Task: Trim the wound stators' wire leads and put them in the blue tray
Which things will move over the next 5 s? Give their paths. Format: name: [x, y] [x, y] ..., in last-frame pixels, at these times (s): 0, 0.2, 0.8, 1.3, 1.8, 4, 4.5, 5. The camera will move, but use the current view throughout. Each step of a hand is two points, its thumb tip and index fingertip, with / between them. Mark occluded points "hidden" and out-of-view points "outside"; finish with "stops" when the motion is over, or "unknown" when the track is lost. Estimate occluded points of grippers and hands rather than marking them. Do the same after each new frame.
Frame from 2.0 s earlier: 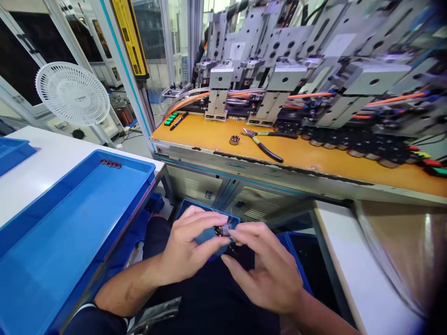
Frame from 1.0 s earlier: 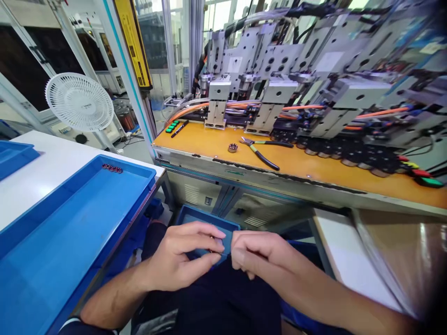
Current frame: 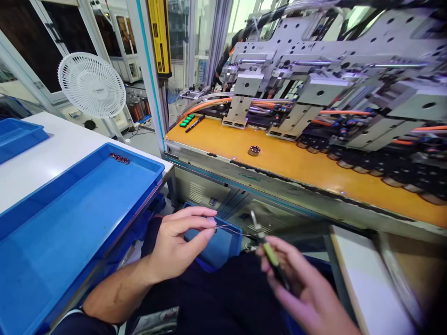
copper-wound ring stator: [211, 224] [215, 224] [213, 229] [215, 231] [218, 240] [127, 218] [125, 166] [123, 164]
green and black wire cutters: [269, 253] [247, 277] [237, 274] [243, 271] [248, 287] hidden hidden [278, 144]
left hand: [212, 233]/[219, 227] [214, 234]/[223, 229] [213, 238]/[222, 233] [216, 243]/[220, 237] [213, 250]/[208, 235] [126, 216]/[131, 211] [131, 164]/[129, 163] [131, 163]/[127, 161]
right hand: [271, 268]/[265, 237] [248, 314]/[239, 261] [240, 306]/[233, 258] [243, 298]/[234, 255] outside/[247, 274] unknown

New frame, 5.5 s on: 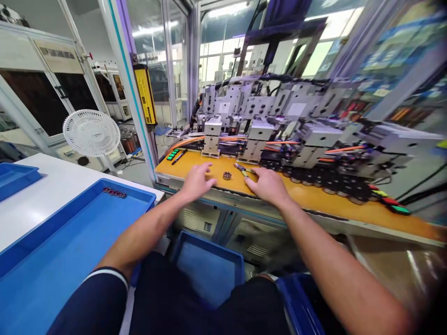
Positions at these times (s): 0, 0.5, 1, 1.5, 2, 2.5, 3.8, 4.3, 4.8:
copper-wound ring stator: [227, 176] [213, 180] [191, 228] [185, 241] [189, 244] [199, 236] [207, 257] [211, 264] [213, 269]
green and black wire cutters: [247, 172] [247, 176] [247, 171] [236, 168] [246, 174] stops
left hand: [213, 182]/[210, 166] [224, 182]/[213, 163] [196, 236]/[179, 210] [189, 246]/[175, 221] [189, 247]/[178, 225] [201, 242]/[189, 216] [211, 268]/[197, 230] [212, 281]/[204, 240] [216, 295]/[215, 261]
right hand: [244, 176]/[248, 171] [244, 175]/[246, 170] [245, 175]/[250, 172] [230, 174]/[230, 166] [229, 185]/[218, 178] [237, 250]/[226, 238] [211, 259]/[217, 265] [223, 267]/[226, 280] [216, 264]/[224, 284]

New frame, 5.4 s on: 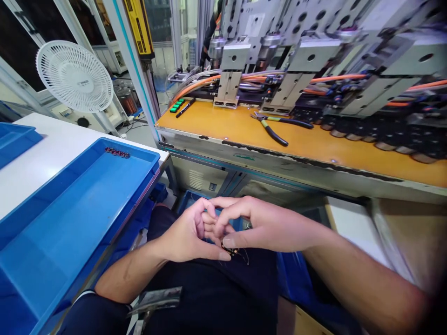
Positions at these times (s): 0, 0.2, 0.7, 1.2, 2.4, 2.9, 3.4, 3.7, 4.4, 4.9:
copper-wound ring stator: [230, 247] [224, 240] [224, 236] [214, 228] [213, 234] [211, 235] [214, 239] [216, 237] [223, 226] [230, 237]
left hand: [231, 262]/[213, 221] [224, 258]/[210, 216] [226, 259]/[226, 227] [218, 251]/[217, 219] [216, 260]/[219, 221] [214, 263]/[219, 230] [213, 263]/[222, 232] [219, 264]/[225, 230] [219, 238]/[226, 221] [207, 244]/[207, 225]
right hand: [220, 243]/[215, 243] [212, 227]/[219, 233] [221, 207]/[227, 220] [226, 208]/[233, 222] [223, 230]/[229, 248] [241, 237]/[235, 231] [232, 240]/[221, 242] [234, 237]/[226, 240] [237, 232]/[233, 235] [246, 237]/[241, 241]

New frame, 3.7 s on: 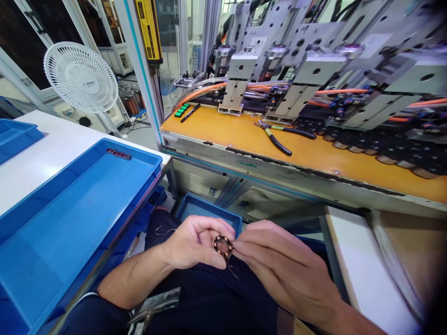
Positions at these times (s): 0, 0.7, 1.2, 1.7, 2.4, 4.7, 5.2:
copper-wound ring stator: [223, 248] [230, 236] [238, 249] [239, 239] [233, 236] hidden [233, 252]
left hand: [227, 277]/[231, 240] [226, 248]/[232, 230] [216, 256]/[213, 235] [239, 249]/[235, 231] [238, 253]/[228, 228] unknown
right hand: [241, 249]/[234, 251] [244, 243]/[240, 246] [254, 249]/[249, 253] [253, 245]/[250, 249] [245, 238]/[242, 246] unknown

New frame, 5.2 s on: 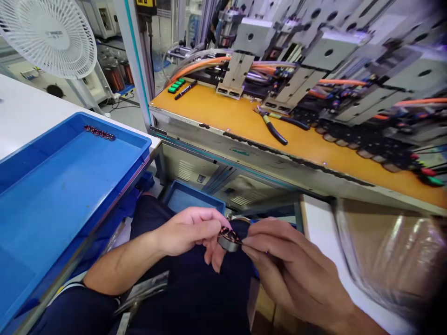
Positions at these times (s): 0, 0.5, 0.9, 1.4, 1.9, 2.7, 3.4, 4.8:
copper-wound ring stator: [229, 240] [234, 225] [230, 226] [228, 224] [239, 216] [233, 220] [224, 218] [201, 191]
green and black wire cutters: [275, 122] [275, 122] [275, 122] [275, 122] [275, 122] [275, 122] [275, 122] [266, 188]
left hand: [217, 223]/[227, 235] [233, 235]/[231, 217] [233, 241]/[216, 223] [231, 239]/[232, 220] [215, 196]/[217, 197] [235, 232]/[244, 214] [228, 228]/[241, 219] [201, 201]/[208, 194]
right hand: [245, 240]/[242, 246] [247, 227]/[244, 230] [248, 225]/[249, 229] [233, 229]/[229, 225] [235, 224]/[235, 213] [240, 235]/[247, 226] [279, 256]/[259, 243] [265, 202]/[263, 173]

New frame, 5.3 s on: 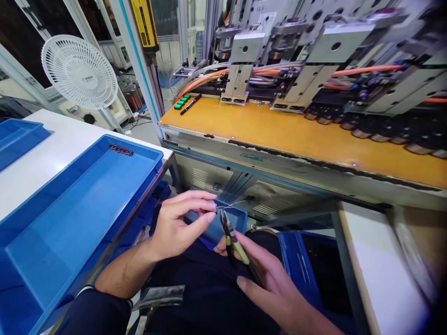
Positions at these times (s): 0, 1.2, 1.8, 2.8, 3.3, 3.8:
green and black wire cutters: [235, 246] [244, 245] [243, 254] [240, 251] [240, 250] [246, 242]
left hand: [211, 217]/[218, 209] [211, 222]/[215, 218] [207, 227]/[202, 216] [208, 229]/[202, 215] [207, 227]/[201, 213] [204, 221]/[211, 205]
right hand: [237, 274]/[228, 231] [242, 265]/[231, 231] [252, 288]/[236, 241] [243, 280]/[225, 235] [238, 273]/[222, 247] [248, 263]/[234, 233]

